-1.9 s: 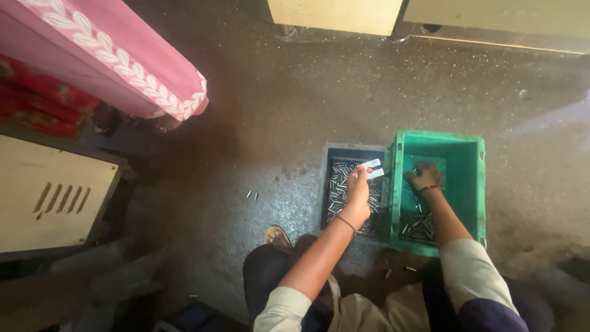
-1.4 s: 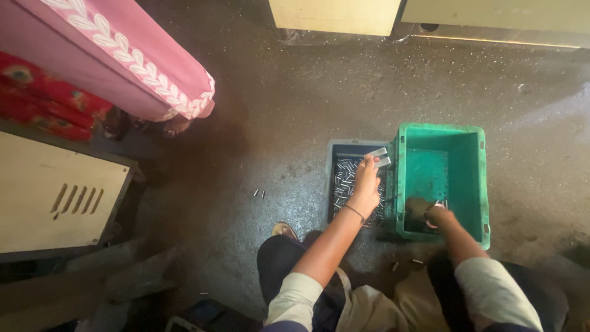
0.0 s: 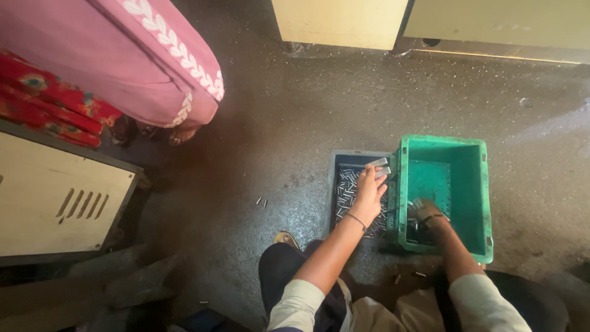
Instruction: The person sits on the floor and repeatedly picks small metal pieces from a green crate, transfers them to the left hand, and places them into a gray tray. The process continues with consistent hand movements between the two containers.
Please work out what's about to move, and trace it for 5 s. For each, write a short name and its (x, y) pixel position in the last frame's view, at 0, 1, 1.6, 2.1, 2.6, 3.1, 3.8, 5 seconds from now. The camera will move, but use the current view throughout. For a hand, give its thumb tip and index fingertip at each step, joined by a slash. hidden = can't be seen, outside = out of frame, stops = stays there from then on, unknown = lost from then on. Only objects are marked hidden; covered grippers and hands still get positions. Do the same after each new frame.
slotted metal gauge plate: (378, 168) (381, 169) (382, 160) (387, 165) (393, 166) (371, 160) (382, 164) (369, 161)
handful of small metal pins: (417, 210) (432, 187) (383, 185) (389, 184) (391, 186) (372, 178) (380, 181) (373, 179)
left hand: (369, 166)/(379, 169) (371, 168)/(380, 172) (383, 169)/(392, 167) (375, 166)/(390, 169) (381, 156)/(399, 167) (357, 151)/(370, 161) (368, 153)/(384, 167) (358, 160)/(371, 161)
right hand: (408, 209)/(408, 202) (447, 171)/(434, 170) (389, 175)/(384, 173) (404, 165)/(400, 164) (404, 169)/(399, 164) (396, 168)/(389, 174) (399, 168)/(393, 161) (380, 179)/(381, 171)

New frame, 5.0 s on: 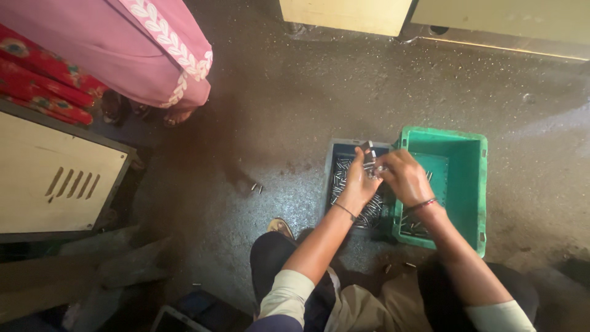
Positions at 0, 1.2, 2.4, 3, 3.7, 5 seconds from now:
left hand: (358, 150)/(370, 151) (363, 144)/(377, 156) (362, 144)/(376, 155) (358, 147)/(374, 150) (360, 144)/(376, 156) (360, 137)/(374, 156)
right hand: (380, 171)/(381, 163) (387, 161)/(387, 153) (386, 164)/(382, 158) (371, 171)/(378, 151) (388, 163)/(390, 154) (384, 164)/(378, 162)

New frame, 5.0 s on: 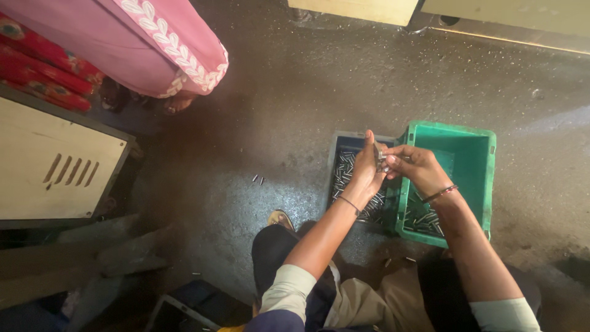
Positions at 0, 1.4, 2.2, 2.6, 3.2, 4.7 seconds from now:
slotted metal gauge plate: (379, 155) (382, 155) (378, 154) (376, 155) (379, 155) (362, 149)
handful of small metal pins: (383, 167) (388, 172) (382, 167) (381, 169) (383, 168) (372, 159)
left hand: (367, 130)/(381, 150) (374, 140)/(381, 157) (363, 139)/(378, 155) (365, 141)/(376, 155) (368, 135)/(382, 151) (347, 135)/(368, 144)

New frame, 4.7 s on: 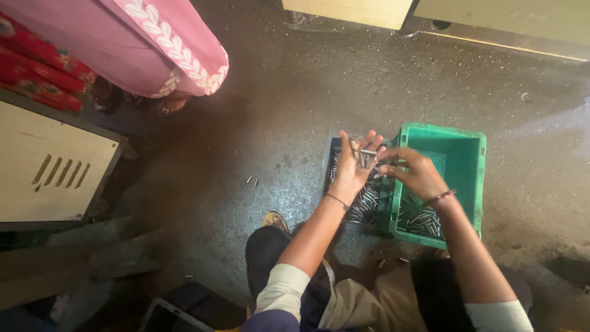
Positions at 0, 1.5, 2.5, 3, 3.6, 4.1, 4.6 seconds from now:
slotted metal gauge plate: (356, 148) (364, 149) (366, 149) (368, 152) (368, 149) (373, 147) (369, 152)
left hand: (340, 135)/(361, 144) (350, 134)/(377, 142) (353, 131)/(385, 139) (355, 133)/(381, 141) (364, 146)/(371, 148) (373, 152)/(374, 150) (370, 156)/(371, 153)
right hand: (384, 169)/(383, 155) (385, 165)/(381, 156) (377, 160)/(374, 160) (380, 155)/(374, 152) (414, 161)/(422, 153) (400, 203)/(398, 187) (391, 208)/(399, 196)

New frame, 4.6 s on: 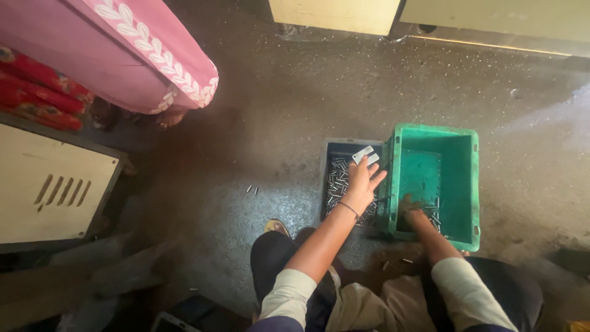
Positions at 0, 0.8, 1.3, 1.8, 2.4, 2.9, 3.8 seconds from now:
slotted metal gauge plate: (365, 156) (366, 155) (367, 155) (375, 151) (378, 160) (379, 161) (371, 156)
handful of small metal pins: hidden (411, 196) (428, 176) (406, 159) (380, 176) (381, 176) (374, 173)
left hand: (366, 159)/(367, 157) (367, 156)/(370, 153) (366, 156)/(369, 154) (368, 156)/(376, 154) (364, 150)/(377, 163) (367, 146)/(383, 162) (358, 147)/(372, 157)
right hand: (391, 209)/(398, 198) (404, 182)/(404, 179) (439, 157)/(429, 155) (422, 144)/(407, 145) (408, 156)/(400, 146) (392, 167)/(388, 162) (376, 175)/(378, 163)

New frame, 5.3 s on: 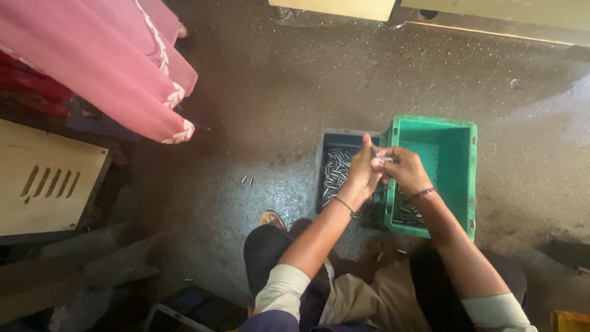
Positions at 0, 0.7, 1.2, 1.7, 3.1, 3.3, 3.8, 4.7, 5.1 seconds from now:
slotted metal gauge plate: (373, 152) (365, 151) (364, 151) (368, 154) (367, 154) (369, 154) (359, 154) (369, 154) (361, 151)
handful of small metal pins: (377, 167) (370, 162) (367, 163) (372, 165) (374, 165) (375, 165) (368, 161) (371, 164) (365, 162)
left hand: (364, 136)/(381, 152) (353, 135)/(370, 147) (354, 137)/(367, 150) (357, 139)/(375, 150) (355, 135)/(378, 145) (355, 136)/(381, 145) (345, 136)/(372, 143) (357, 136)/(382, 145) (347, 133)/(369, 143)
right hand: (374, 162)/(377, 158) (380, 162)/(383, 152) (379, 155)/(381, 155) (379, 159)/(376, 154) (379, 154)/(376, 150) (377, 153)/(375, 150) (387, 143)/(380, 153) (379, 153)/(375, 153) (375, 160)/(382, 154)

